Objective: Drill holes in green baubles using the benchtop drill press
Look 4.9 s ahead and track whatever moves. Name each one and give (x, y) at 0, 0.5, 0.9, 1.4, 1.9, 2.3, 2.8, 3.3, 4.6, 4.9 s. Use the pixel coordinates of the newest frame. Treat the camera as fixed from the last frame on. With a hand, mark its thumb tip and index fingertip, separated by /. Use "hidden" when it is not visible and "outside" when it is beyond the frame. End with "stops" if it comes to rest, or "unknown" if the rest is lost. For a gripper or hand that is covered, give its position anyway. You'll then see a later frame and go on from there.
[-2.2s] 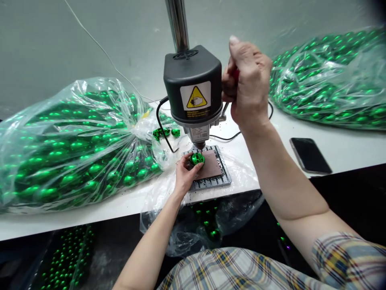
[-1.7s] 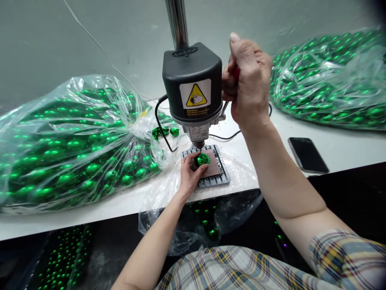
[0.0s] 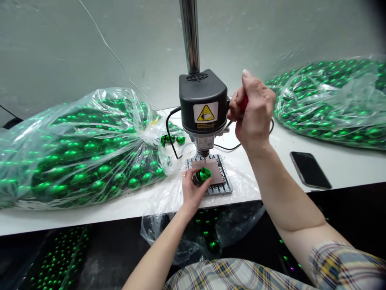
shiny green bauble: (180, 140) (180, 140) (177, 149) (172, 164) (194, 164) (189, 165) (187, 167) (192, 169) (207, 169) (206, 169)
drill press lever with red knob: (244, 103) (241, 103) (241, 101) (242, 103) (244, 102) (244, 102) (244, 103) (244, 103) (244, 103) (248, 111)
left hand: (211, 180)/(203, 172) (172, 147)/(174, 146) unknown
right hand: (245, 72)/(242, 108) (241, 73)/(242, 103) (241, 74)/(241, 103) (242, 71)/(243, 103) (264, 60)/(243, 101) (264, 58)/(243, 100) (253, 62)/(244, 101) (263, 63)/(242, 101) (260, 61)/(246, 99) (253, 76)/(247, 113)

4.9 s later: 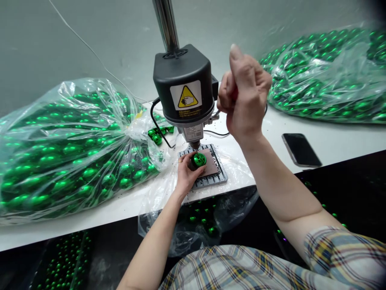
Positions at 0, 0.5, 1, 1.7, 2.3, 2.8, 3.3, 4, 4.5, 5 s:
shiny green bauble: (155, 137) (155, 137) (155, 137) (155, 136) (150, 145) (186, 163) (196, 161) (197, 160) (197, 158) (182, 172)
drill press lever with red knob: (235, 91) (237, 133) (237, 110) (228, 84) (229, 82) (230, 82) (230, 80) (239, 112) (237, 135) (232, 89)
left hand: (206, 167)/(197, 153) (205, 167)/(197, 153) (205, 166)/(196, 153) (160, 144)/(165, 139) (147, 143)/(146, 138) (189, 165)/(181, 156) (202, 164)/(195, 153) (203, 163)/(196, 152) (203, 161)/(196, 152) (179, 167)/(182, 165)
right hand: (238, 41)/(235, 95) (238, 122)/(240, 146) (238, 88)/(236, 123) (230, 24)/(229, 83) (232, 28)/(231, 82) (254, 15)/(230, 80) (243, 18)/(232, 79) (239, 84)/(240, 123) (237, 124)/(240, 145) (221, 39)/(235, 89)

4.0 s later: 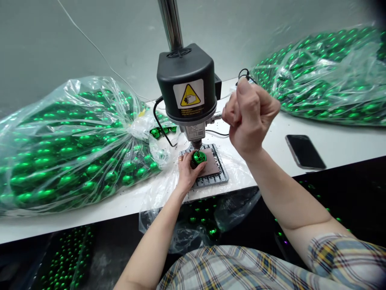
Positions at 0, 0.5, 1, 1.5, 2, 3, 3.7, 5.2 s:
shiny green bauble: (198, 159) (198, 157) (182, 170) (190, 160) (198, 160) (193, 160) (202, 159) (199, 160)
drill press lever with red knob: (241, 111) (239, 134) (234, 87) (233, 87) (235, 85) (235, 84) (236, 85) (238, 136)
left hand: (204, 162)/(198, 151) (204, 160)/(198, 151) (180, 166)/(183, 164) (195, 163)/(187, 152) (201, 167)/(195, 153) (197, 166)/(190, 154) (205, 166)/(200, 152) (208, 164)/(197, 155)
right hand: (241, 82)/(242, 122) (239, 123)/(242, 145) (225, 37)/(237, 88) (235, 27)/(238, 89) (237, 29)/(236, 87) (232, 33)/(234, 89) (240, 30)/(237, 87) (236, 127)/(246, 145)

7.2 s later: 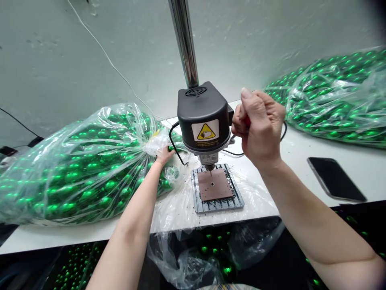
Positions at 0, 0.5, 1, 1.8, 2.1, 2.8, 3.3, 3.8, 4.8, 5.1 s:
shiny green bauble: hidden (179, 177) (206, 183) (213, 180) (213, 180) (214, 180) (213, 180) (217, 232) hidden hidden
shiny green bauble: hidden hidden hidden hidden hidden hidden hidden hidden (172, 154) (180, 177)
drill press lever with red knob: (246, 120) (247, 122) (251, 121) (250, 121) (253, 128) (257, 164) (257, 141) (246, 122) stops
right hand: (241, 89)/(250, 121) (243, 89)/(250, 121) (257, 82)/(250, 116) (260, 80)/(251, 116) (252, 95)/(255, 126) (253, 156)/(263, 173) (256, 119)/(255, 149) (244, 82)/(250, 118) (241, 89)/(251, 120) (242, 86)/(251, 116)

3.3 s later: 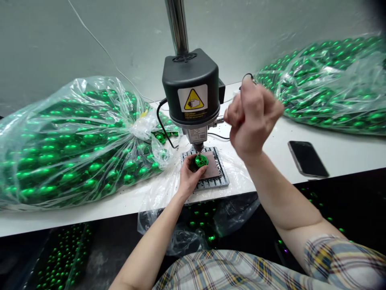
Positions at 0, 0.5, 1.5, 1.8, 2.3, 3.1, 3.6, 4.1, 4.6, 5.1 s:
shiny green bauble: (201, 162) (202, 208) hidden hidden hidden hidden hidden hidden hidden hidden
shiny green bauble: hidden hidden (160, 137) (168, 159) (195, 160) (201, 163) (202, 162) (202, 162) (206, 202) hidden
drill press lever with red knob: (244, 113) (238, 91) (237, 90) (238, 90) (236, 88) (240, 102) (243, 137) (240, 145) (239, 94) (240, 88)
left hand: (207, 166)/(198, 156) (208, 225)/(207, 212) (165, 141)/(161, 133) (163, 159)/(164, 149) (199, 165)/(192, 154) (207, 166)/(199, 156) (206, 167)/(198, 156) (206, 166)/(198, 156) (210, 208)/(211, 198) (200, 252)/(196, 236)
right hand: (245, 86)/(241, 124) (236, 40)/(240, 90) (232, 49)/(240, 92) (233, 46)/(240, 88) (236, 45)/(241, 86) (237, 62)/(243, 102) (241, 127)/(249, 147) (238, 139)/(243, 155) (235, 41)/(241, 90) (240, 54)/(245, 89)

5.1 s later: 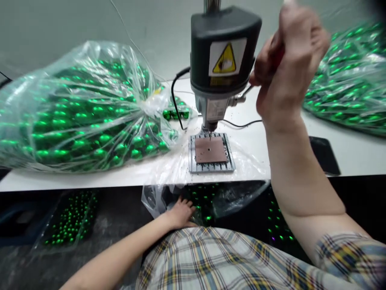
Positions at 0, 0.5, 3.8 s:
drill press lever with red knob: (276, 56) (277, 44) (277, 44)
open clear plastic bag: (204, 203) (203, 207) (224, 226)
left hand: (197, 228)/(194, 214) (186, 225)/(187, 230) (182, 216)/(176, 207)
right hand: (290, 5)/(286, 53) (322, 72)/(305, 74) (300, 231)/(284, 233)

